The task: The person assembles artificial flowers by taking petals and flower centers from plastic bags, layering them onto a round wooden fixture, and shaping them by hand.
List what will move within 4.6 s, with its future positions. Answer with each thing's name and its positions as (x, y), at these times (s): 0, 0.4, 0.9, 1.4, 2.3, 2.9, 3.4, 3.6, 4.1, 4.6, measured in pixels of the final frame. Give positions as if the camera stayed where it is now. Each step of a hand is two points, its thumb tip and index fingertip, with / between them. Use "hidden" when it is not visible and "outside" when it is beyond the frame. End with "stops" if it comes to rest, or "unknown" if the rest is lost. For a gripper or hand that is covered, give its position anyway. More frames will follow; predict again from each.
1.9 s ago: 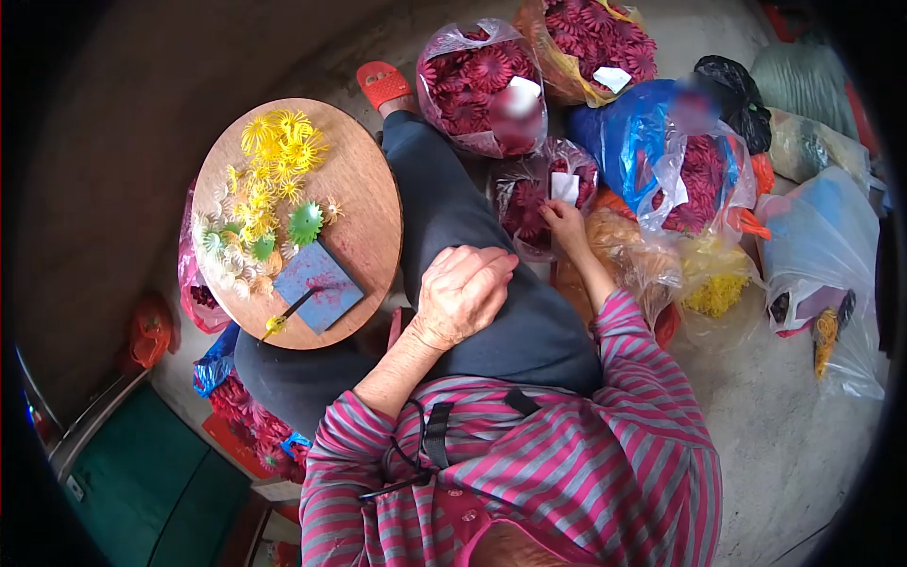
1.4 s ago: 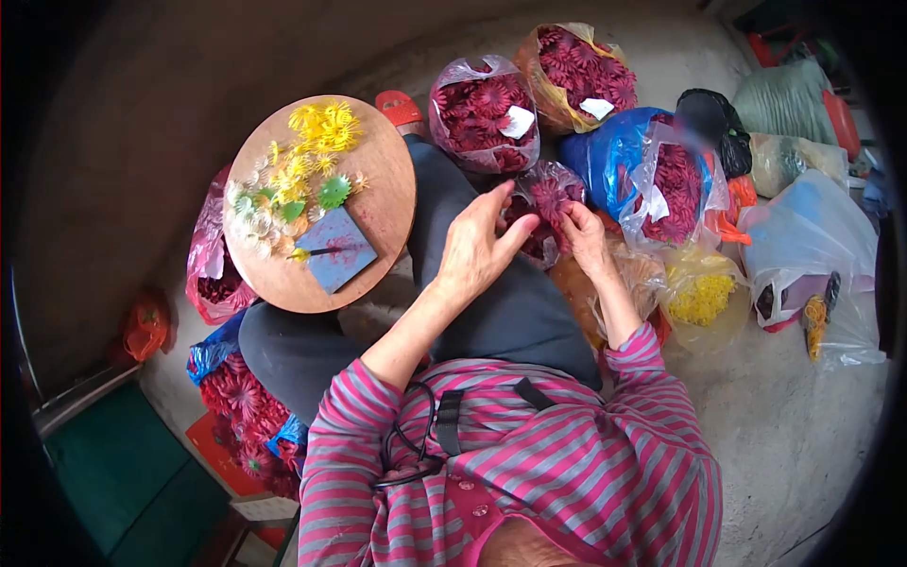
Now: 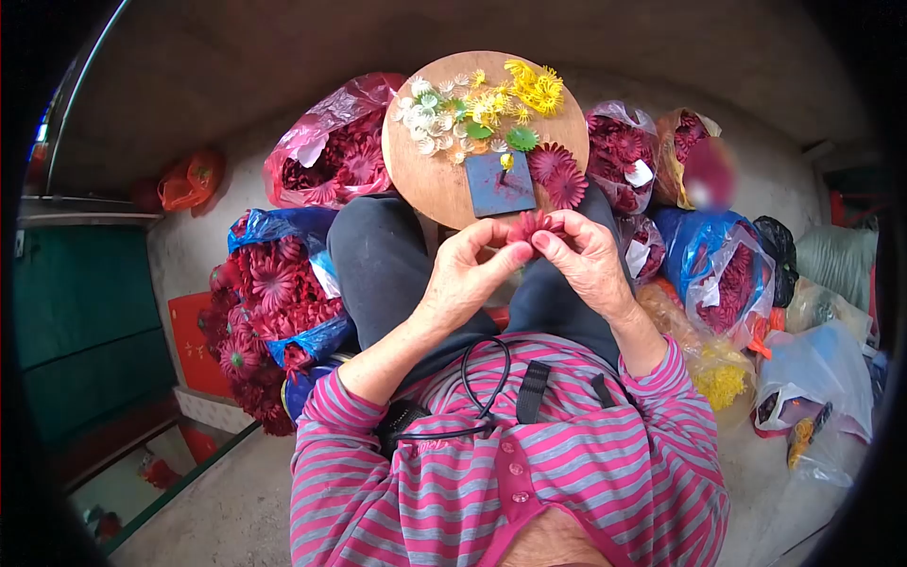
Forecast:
small crimson petal layer: (530, 228) (512, 154) (505, 165) (510, 170) (510, 170) hidden hidden hidden hidden hidden
yellow spiky petal layer: hidden hidden hidden (536, 85) (503, 38) (506, 142) (508, 159) (506, 157) (498, 169) (498, 169)
left hand: (519, 245)/(520, 234) (494, 155)/(502, 161) (490, 164)/(498, 168) (465, 115)/(471, 107) (488, 41)/(491, 35) (494, 140)/(496, 146) (497, 160)/(499, 162) (492, 161)/(491, 152) (544, 254)/(564, 227) (675, 229)/(678, 220)
right hand: (538, 244)/(535, 232) (528, 153)/(523, 149) (519, 164)/(513, 158) (552, 74)/(559, 70) (539, 65)/(548, 53) (523, 136)/(515, 132) (517, 159)/(509, 153) (518, 162)/(515, 149) (504, 179)/(500, 148) (635, 160)/(639, 156)

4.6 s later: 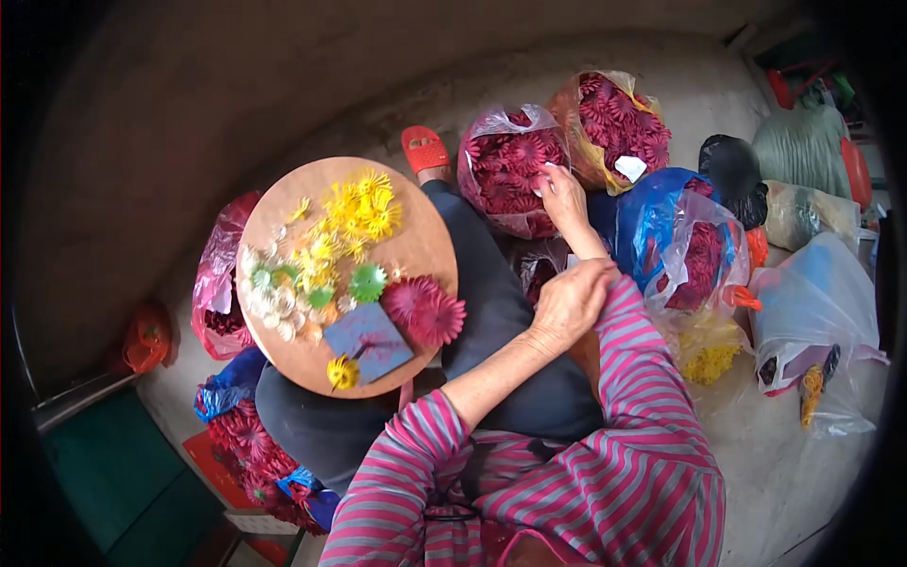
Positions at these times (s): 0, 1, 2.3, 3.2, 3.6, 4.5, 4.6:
medium crimson petal layer: (526, 159) (532, 229) (549, 224) (547, 235) (553, 228) (350, 381) (342, 375)
medium crimson petal layer: hidden hidden (608, 128) (642, 127) (649, 135) (445, 418) (435, 412)
left hand: (598, 283)/(600, 267) (536, 225)/(536, 218) (551, 221)/(551, 217) (550, 228)/(553, 226) (554, 222)/(557, 217) (333, 402)/(336, 390) (317, 392)/(323, 381)
right hand: (537, 178)/(540, 169) (555, 213)/(544, 210) (624, 126)/(624, 122) (648, 124)/(645, 130) (649, 138)/(643, 137) (373, 377)/(368, 373) (357, 366)/(354, 363)

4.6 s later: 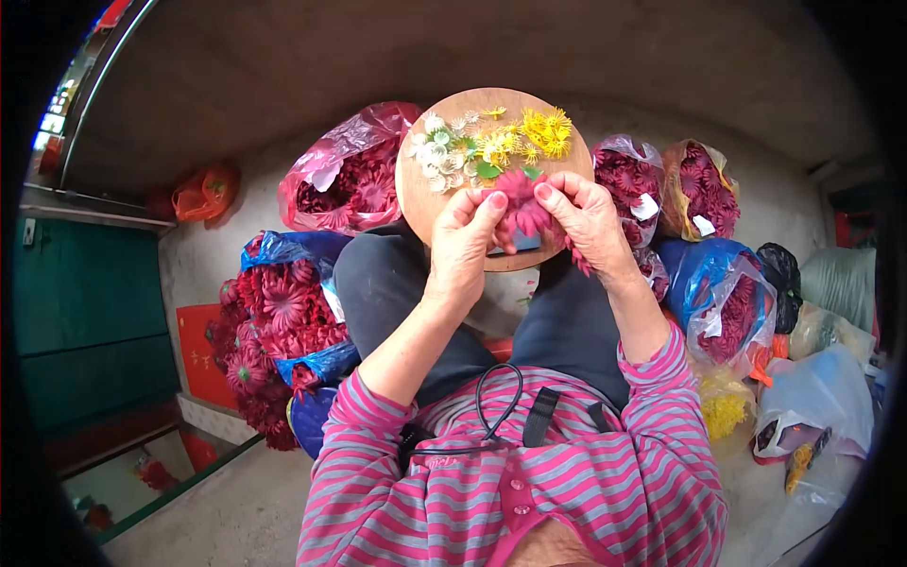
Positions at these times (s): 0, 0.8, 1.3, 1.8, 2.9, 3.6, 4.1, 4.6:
medium crimson petal layer: (580, 258) (568, 255) (573, 254) (535, 281) (513, 207) (503, 207) (511, 207) (511, 207)
left hand: (499, 200)/(501, 201) (494, 198)/(496, 195) (508, 255)/(511, 245) (508, 291)/(516, 270) (499, 207)/(510, 206) (492, 225)/(492, 212) (410, 198)/(410, 187) (429, 248)/(431, 236)
right hand: (543, 195)/(536, 196) (534, 194)/(531, 198) (584, 210)/(564, 200) (569, 290)/(550, 274) (527, 203)/(524, 202) (503, 216)/(504, 189) (557, 205)/(551, 186) (574, 222)/(579, 197)

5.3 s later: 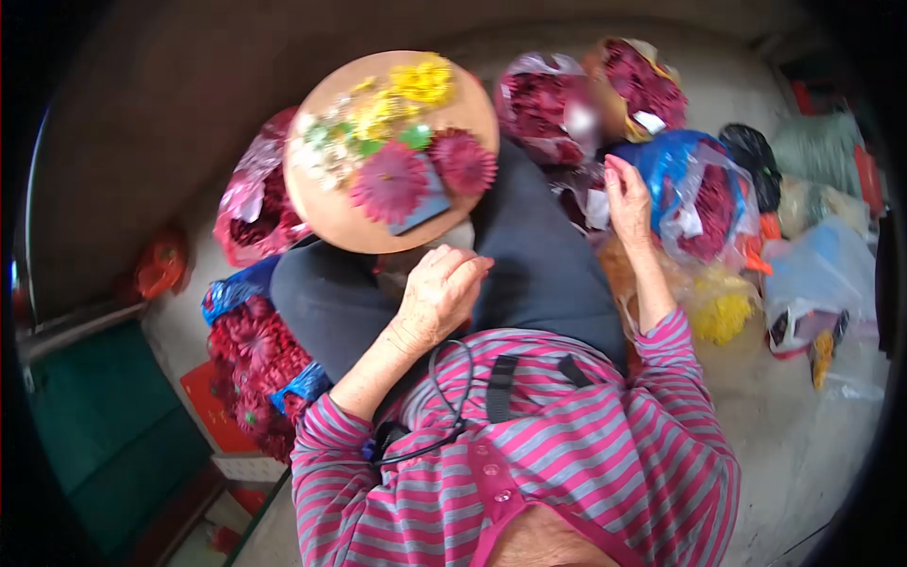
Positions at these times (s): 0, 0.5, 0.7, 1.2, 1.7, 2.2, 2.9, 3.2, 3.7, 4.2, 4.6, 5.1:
white plastic petal support: hidden hidden hidden hidden hidden (316, 182) (410, 198) (407, 169) (406, 167) (410, 169) stops
left hand: (480, 273)/(490, 261) (594, 266)/(602, 253) (581, 272)/(588, 259) (340, 194)/(336, 190) (340, 195)/(335, 190) (320, 193)/(320, 190) (390, 213)/(399, 211) (391, 185)/(401, 191) (391, 176)/(400, 181) (370, 197)/(367, 186) (484, 268)/(493, 251) (598, 256)/(607, 245)
right hand: (609, 177)/(609, 163) (617, 233)/(617, 224) (611, 205)/(607, 198) (577, 177)/(571, 164) (566, 179)/(560, 167) (570, 180)/(563, 168) (423, 201)/(418, 197) (419, 175)/(418, 178) (419, 168)/(418, 171) (390, 183)/(383, 179) (667, 188)/(663, 177) (727, 229)/(739, 226)

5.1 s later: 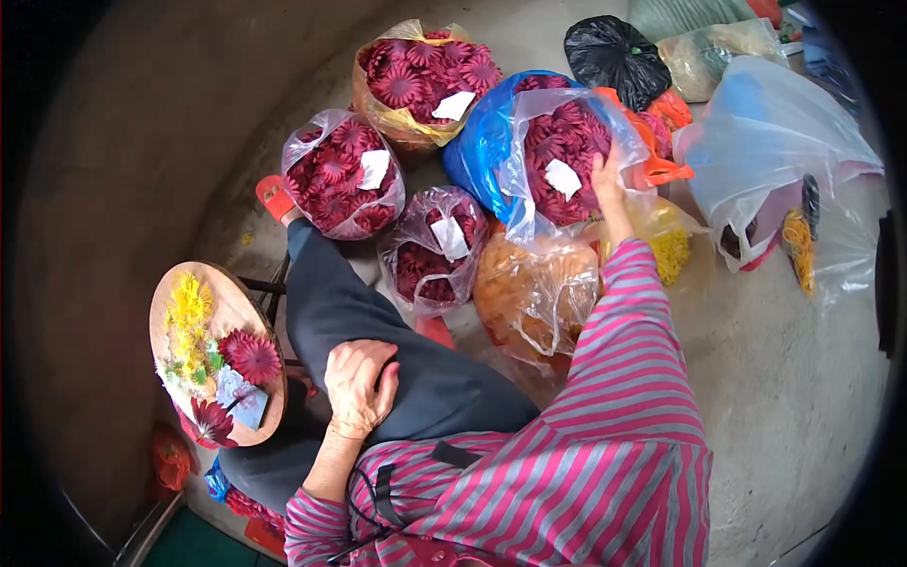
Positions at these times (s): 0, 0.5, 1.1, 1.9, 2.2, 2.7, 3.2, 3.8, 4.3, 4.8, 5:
large crimson petal layer: hidden hidden (568, 168) (590, 194) (406, 320) (295, 478) (276, 491) (200, 452) stops
large crimson petal layer: hidden hidden (572, 174) (593, 202) (467, 337) (346, 481) (317, 499) (244, 450) (255, 444) (267, 475) (269, 481)
left hand: (396, 365)/(395, 351) (407, 358)/(404, 343) (401, 363)/(400, 348) (404, 365)/(398, 344) (376, 356)/(340, 314) (285, 474)/(275, 464) (273, 486)/(272, 477) (192, 448)/(199, 436) (233, 459)/(246, 441) (282, 484)/(272, 482) (279, 504)/(264, 501)
right hand: (593, 153)/(606, 140) (610, 158)/(610, 159) (589, 163)/(582, 158) (600, 176)/(585, 160) (453, 286)/(421, 295) (294, 444)/(299, 460) (278, 483)/(280, 479) (202, 424)/(208, 423) (220, 423)/(221, 413) (281, 484)/(273, 466) (280, 480)/(274, 468)

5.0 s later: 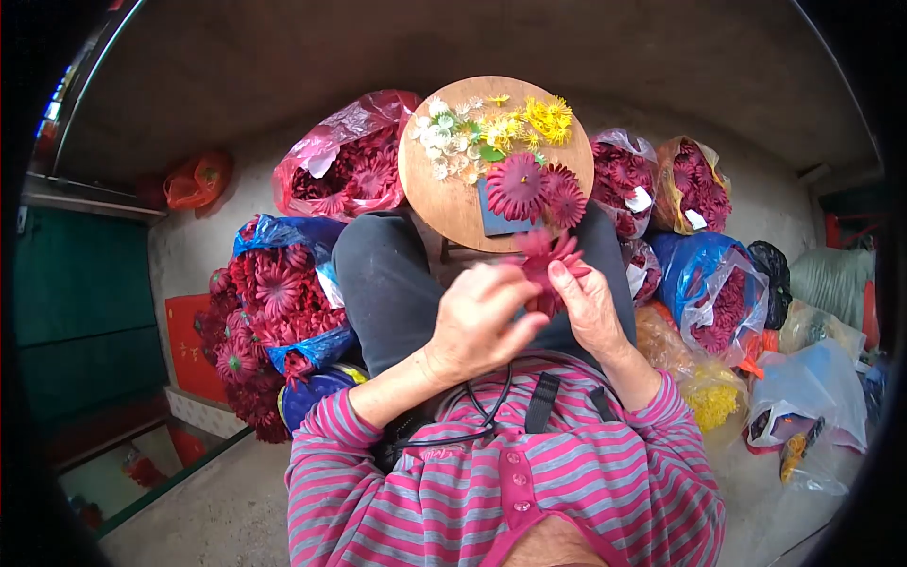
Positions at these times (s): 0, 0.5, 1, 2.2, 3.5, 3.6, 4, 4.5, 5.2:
large crimson petal layer: (546, 269) (526, 181) (522, 185) (509, 191) hidden hidden hidden hidden hidden
extra-large crimson petal layer: (278, 288) (278, 288) (278, 288) (268, 286) (519, 190) (519, 182) (524, 181) (516, 184) (516, 184)
left hand: (525, 294)/(528, 277) (506, 187)/(512, 184) (503, 176)/(511, 176) (263, 305)/(258, 304) (487, 182)/(493, 179) (491, 173)/(496, 169) (493, 169)/(498, 163) (476, 180)/(473, 164) (449, 175)/(447, 170)
right hand: (545, 280)/(534, 268) (548, 175)/(541, 172) (549, 169)/(541, 168) (461, 288)/(461, 289) (547, 178)/(542, 172) (551, 165)/(545, 159) (553, 158)/(546, 155) (531, 177)/(541, 139) (736, 288)/(678, 72)

